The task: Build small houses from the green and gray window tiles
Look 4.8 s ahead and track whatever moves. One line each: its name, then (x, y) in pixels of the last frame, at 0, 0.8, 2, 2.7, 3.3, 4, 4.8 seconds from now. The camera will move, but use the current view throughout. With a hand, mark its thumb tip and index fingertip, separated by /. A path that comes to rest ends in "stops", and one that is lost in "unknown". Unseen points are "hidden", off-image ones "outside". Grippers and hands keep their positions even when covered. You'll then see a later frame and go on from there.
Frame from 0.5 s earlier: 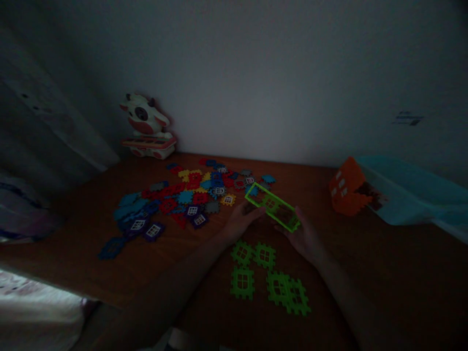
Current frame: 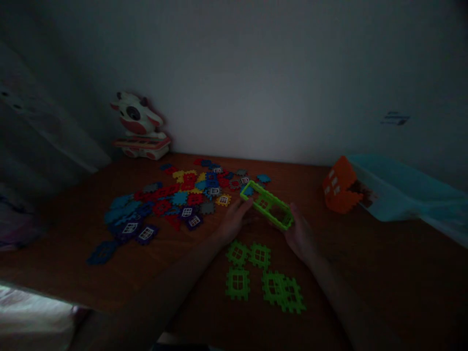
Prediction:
green rectangular tile frame: (267, 205) (271, 213) (265, 221) stops
green window tile: (238, 253) (238, 253) (238, 253) (238, 253) (238, 253) (238, 253) (249, 247)
green window tile: (260, 255) (260, 255) (260, 255) (260, 255) (260, 255) (260, 255) (270, 253)
green window tile: (237, 284) (237, 284) (237, 284) (237, 284) (237, 284) (240, 281) (245, 276)
green window tile: (275, 288) (275, 288) (275, 288) (275, 288) (275, 288) (279, 282) (274, 252)
left hand: (252, 200)/(253, 201) (264, 219)/(251, 192) (259, 225)/(258, 209) (257, 216)/(257, 209) (253, 235)/(246, 232) (243, 278)/(248, 244) (250, 253)/(241, 245)
right hand: (291, 203)/(278, 204) (290, 200)/(286, 207) (268, 237)/(270, 210) (238, 301)/(236, 260) (279, 301)/(281, 268) (292, 301)/(283, 274) (273, 260)/(269, 241)

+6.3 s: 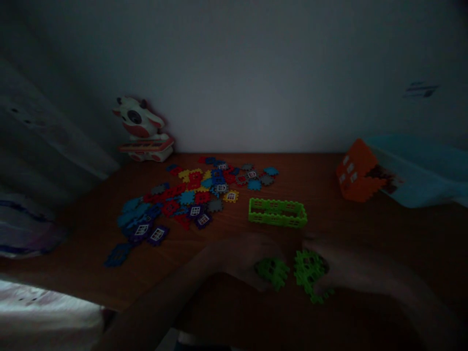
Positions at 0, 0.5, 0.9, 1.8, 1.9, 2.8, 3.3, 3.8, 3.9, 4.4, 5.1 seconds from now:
green window tile: (269, 267) (273, 248) (268, 241) (260, 227) (255, 220) hidden hidden (246, 198) (238, 191) (246, 198) (249, 200)
green window tile: (309, 270) (304, 262) (307, 265) (289, 240) (287, 226) (269, 251) stops
green window tile: (276, 273) (278, 246) (273, 238) (264, 226) (259, 220) (270, 255) stops
green window tile: (308, 263) (305, 255) (304, 257) (290, 235) (287, 219) (278, 230) (282, 235) (308, 208) (316, 199) (306, 196) (295, 202)
green window tile: (317, 286) (312, 276) (319, 287) (287, 250) stops
left hand: (269, 293)/(289, 269) (282, 260)/(287, 235) (278, 250)/(279, 224) (272, 237)/(266, 212) (269, 229)/(261, 206) (276, 273)/(276, 243) (268, 242)/(272, 229) (246, 204)/(244, 206) (239, 197)/(238, 202) (245, 201)/(238, 212) (246, 203)/(238, 214)
right hand: (318, 282)/(309, 263) (316, 280)/(302, 253) (318, 298)/(299, 246) (286, 242)/(289, 241) (282, 225)/(282, 222) (275, 231)/(272, 224) (277, 234)/(270, 227) (308, 210)/(300, 203) (320, 201)/(313, 194) (310, 195)/(304, 189) (297, 200)/(290, 194)

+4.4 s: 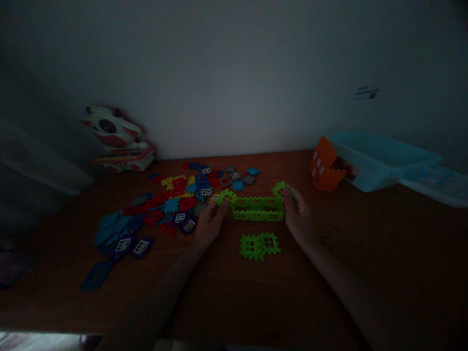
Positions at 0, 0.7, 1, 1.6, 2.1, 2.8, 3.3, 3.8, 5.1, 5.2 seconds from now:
green window tile: (225, 199) (227, 200) (224, 200) (218, 193) (218, 196) (217, 196) (220, 196) (224, 198) (235, 200) (235, 200)
green window tile: (282, 191) (273, 198) (273, 198) (291, 195) (287, 189) (292, 193) (287, 185) (278, 188) (267, 196) (267, 196)
left hand: (227, 202)/(223, 213) (229, 204)/(223, 215) (227, 202)/(224, 208) (223, 199)/(219, 199) (221, 199)/(220, 200) (220, 199)/(220, 198) (226, 199)/(223, 202) (229, 203)/(224, 207) (237, 204)/(234, 210) (237, 204)/(233, 211)
right hand: (284, 190)/(281, 185) (274, 196)/(269, 191) (275, 195)/(271, 192) (288, 190)/(292, 193) (283, 191)/(286, 199) (283, 192)/(286, 194) (285, 189)/(287, 194) (280, 190)/(280, 192) (268, 198)/(269, 196) (268, 199)/(270, 196)

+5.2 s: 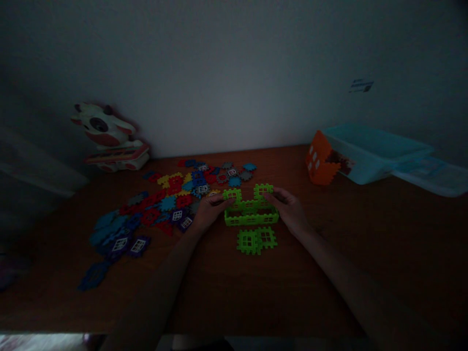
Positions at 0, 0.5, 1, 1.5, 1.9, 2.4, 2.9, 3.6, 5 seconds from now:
green window tile: (263, 191) (263, 192) (265, 192) (266, 194) (266, 195) (278, 182) (288, 184) (265, 193) (268, 204)
left hand: (234, 200)/(230, 207) (235, 202)/(217, 212) (237, 206)/(231, 211) (237, 207)/(236, 206) (236, 207)/(234, 207) (237, 208)/(236, 204) (238, 208)/(236, 205) (240, 209)/(236, 207) (240, 212)/(237, 210)
right hand: (264, 194)/(266, 191) (264, 194)/(265, 192) (264, 196)/(264, 192) (267, 192)/(268, 191) (270, 195)/(269, 192) (279, 185)/(280, 185) (283, 183)/(285, 184) (266, 196)/(262, 193) (261, 208)/(263, 210)

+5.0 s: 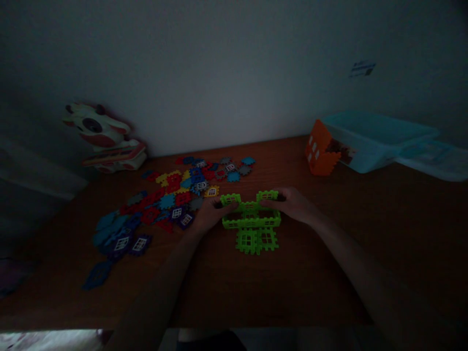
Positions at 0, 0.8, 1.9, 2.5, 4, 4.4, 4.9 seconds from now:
green rectangular tile frame: (251, 215) (248, 213) (249, 213) (239, 205) (247, 201) (241, 194) (236, 191)
green window tile: (230, 200) (227, 198) (228, 198) (219, 192) (232, 189) (227, 178) (223, 173)
green window tile: (247, 241) (247, 241) (247, 241) (247, 241) (228, 236) (237, 216) (243, 206)
green window tile: (267, 198) (263, 195) (264, 194) (253, 188) (261, 180) (255, 175) (251, 174)
left hand: (238, 206)/(236, 205) (235, 202)/(234, 202) (235, 207)/(235, 204) (228, 199)/(227, 194) (245, 213)/(236, 192) (239, 201)/(228, 190) (231, 194)/(222, 186)
right hand: (260, 202)/(262, 204) (262, 198)/(258, 194) (259, 203)/(255, 196) (263, 187)/(264, 185) (243, 233)/(237, 232) (248, 217)/(242, 214) (253, 208)/(249, 204)

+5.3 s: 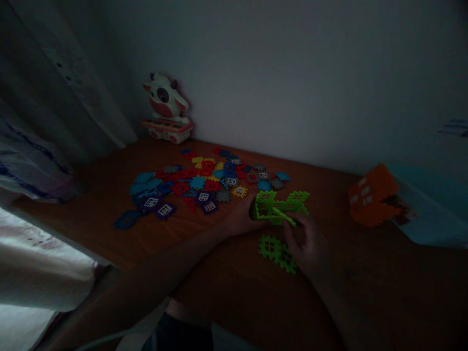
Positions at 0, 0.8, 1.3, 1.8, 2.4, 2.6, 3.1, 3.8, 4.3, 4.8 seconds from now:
green window tile: (284, 215) (275, 222) (262, 203) (255, 197) (274, 214) (272, 208) (268, 205) (277, 215) (273, 211) (271, 211)
left hand: (272, 223)/(266, 200) (271, 229)/(276, 218) (263, 207)/(260, 204) (260, 202)/(256, 197) (271, 219)/(270, 216) (268, 209)/(267, 208) (264, 201)/(253, 216) (273, 220)/(272, 215) (269, 214)/(262, 213) (267, 216)/(262, 211)
right hand: (286, 223)/(286, 213) (283, 229)/(281, 222) (282, 224)/(286, 210) (281, 225)/(285, 210) (285, 223)/(284, 216) (284, 221)/(283, 211) (280, 222)/(279, 213) (291, 221)/(289, 216) (280, 222)/(279, 216) (282, 221)/(278, 215)

